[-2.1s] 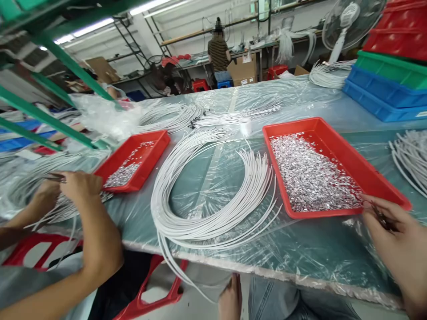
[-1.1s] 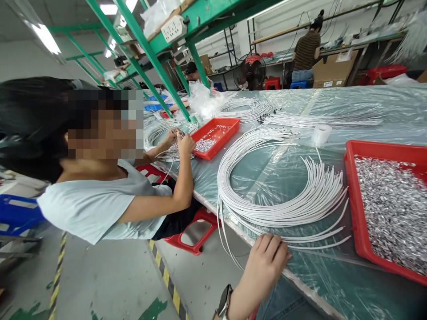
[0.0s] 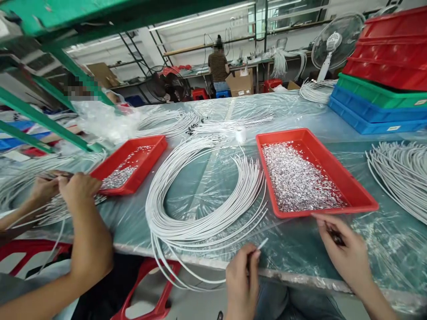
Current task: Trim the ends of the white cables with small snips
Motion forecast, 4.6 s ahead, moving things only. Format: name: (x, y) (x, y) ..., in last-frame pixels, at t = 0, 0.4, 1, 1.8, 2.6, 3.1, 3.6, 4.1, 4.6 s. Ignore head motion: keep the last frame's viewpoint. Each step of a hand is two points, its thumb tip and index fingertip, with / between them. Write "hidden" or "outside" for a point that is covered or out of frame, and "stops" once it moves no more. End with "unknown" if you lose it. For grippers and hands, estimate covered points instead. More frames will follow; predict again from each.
small dark snips: (336, 236) (274, 243) (273, 238) (273, 241) (272, 244) (293, 245) (292, 258) (290, 268) (292, 261)
white cable: (210, 282) (209, 273) (215, 267) stops
left hand: (254, 251)/(260, 252) (252, 240)/(256, 240) (254, 237)/(263, 245) (259, 244)/(269, 243) (264, 249)/(272, 254) (260, 249)/(270, 255) (272, 250)/(281, 263) (276, 252)/(281, 267) (278, 260)/(285, 267)
right hand: (317, 226)/(312, 217) (258, 237)/(255, 241) (264, 234)/(259, 228) (268, 240)/(261, 230) (267, 244)/(260, 235) (282, 243)/(277, 234) (294, 252)/(280, 251) (296, 251)/(284, 256) (294, 257)/(290, 263)

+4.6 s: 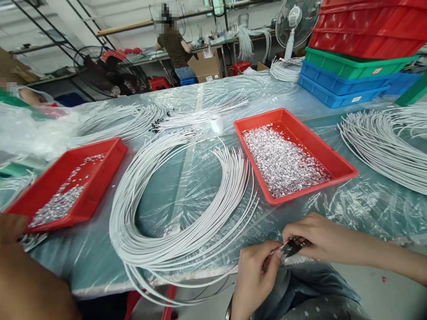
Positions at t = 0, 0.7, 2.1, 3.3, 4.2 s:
small dark snips: (292, 246) (292, 240) (289, 255) (295, 271) hidden
white cable: (217, 279) (219, 279) (211, 279) (214, 278) (202, 302)
left hand: (279, 249)/(286, 253) (274, 266)/(284, 269) (257, 249)/(265, 274) (257, 249)/(267, 255) (242, 273)/(243, 279)
right hand: (293, 241)/(291, 249) (282, 262)/(287, 265) (272, 250)/(271, 255) (278, 257)/(276, 266) unknown

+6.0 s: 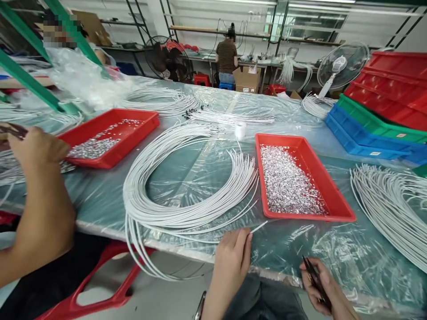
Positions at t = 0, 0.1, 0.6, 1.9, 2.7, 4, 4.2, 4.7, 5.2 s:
small dark snips: (315, 280) (308, 270) (282, 254) (273, 256) (271, 260) (288, 268) (286, 265) (280, 254) (281, 259)
white cable: (197, 241) (196, 241) (204, 243) (203, 241) (204, 243) (208, 243) (209, 242) (210, 243) (213, 241)
left hand: (249, 235)/(252, 237) (251, 235)/(255, 237) (251, 238)/(256, 249) (256, 250)/(260, 250) (255, 254)/(260, 255) (263, 261)/(268, 260) (264, 261)/(269, 261) (267, 268)/(270, 266) (267, 270)/(268, 270)
right hand: (315, 260)/(297, 268) (307, 254)/(294, 261) (271, 252)/(269, 248) (263, 255)/(264, 252) (261, 259)/(260, 257) (278, 267)/(273, 267) (278, 267)/(283, 274) (270, 268)/(281, 269) (267, 266)/(275, 272)

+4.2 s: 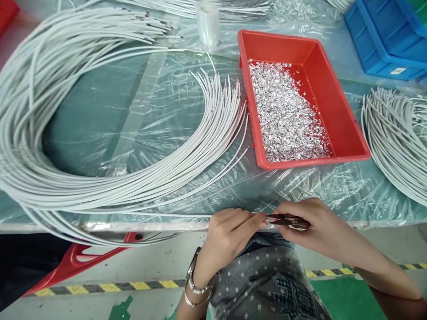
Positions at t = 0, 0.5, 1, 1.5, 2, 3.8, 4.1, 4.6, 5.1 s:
small dark snips: (288, 221) (281, 210) (283, 216) (293, 231) (290, 230) (388, 168) (338, 139) (341, 141) (342, 141)
white cable: (183, 215) (186, 214) (189, 213) (187, 213) (186, 213) (183, 213) (176, 219) (131, 248) hidden
left hand: (263, 223)/(267, 220) (265, 228)/(269, 224) (266, 231)/(267, 229) (260, 225)/(262, 228) (257, 225)/(258, 230) (245, 215)/(253, 221) (254, 233)/(259, 237) (185, 242)/(190, 236) (216, 189)/(213, 178)
right hand: (278, 223)/(285, 231) (269, 227)/(283, 226) (266, 227)/(275, 229) (268, 228)/(266, 220) (265, 223)/(264, 226) (343, 157)/(339, 161) (314, 135)/(328, 147) (326, 139)/(334, 153) (326, 136)/(332, 154)

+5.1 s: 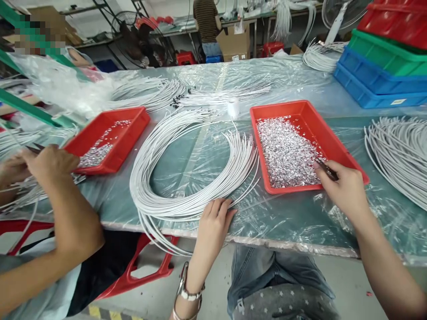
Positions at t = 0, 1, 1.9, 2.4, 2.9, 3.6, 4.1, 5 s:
small dark snips: (328, 170) (294, 230) (256, 218) (261, 222) (263, 224) (271, 227) (273, 231) (276, 239)
white cable: (183, 220) (208, 228) (198, 228) (198, 227) (199, 228) (203, 230) stops
left hand: (236, 208)/(234, 201) (265, 229)/(272, 222) (241, 221)/(250, 235) (244, 223)/(252, 235) (245, 224)/(253, 237) (256, 230)/(261, 239) (251, 233)/(259, 242) (259, 236)/(262, 255)
right hand: (313, 167)/(325, 180) (276, 220)/(275, 229) (248, 221)/(248, 216) (253, 225)/(254, 218) (254, 227)/(254, 221) (257, 232)/(258, 232) (260, 229)/(262, 235) (267, 237)/(265, 243)

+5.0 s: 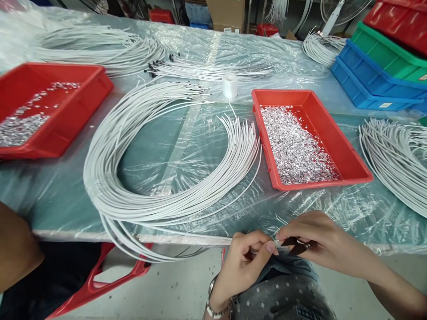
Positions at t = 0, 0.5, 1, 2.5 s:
small dark snips: (296, 244) (291, 230) (290, 218) (284, 235)
white cable: (204, 236) (208, 235) (206, 239) (193, 271)
left hand: (273, 240)/(274, 260) (280, 241)/(280, 255) (278, 242)/(284, 247) (251, 234)/(256, 248)
right hand: (284, 241)/(282, 249) (288, 237)/(311, 235) (283, 243)/(288, 243) (262, 231)/(262, 238)

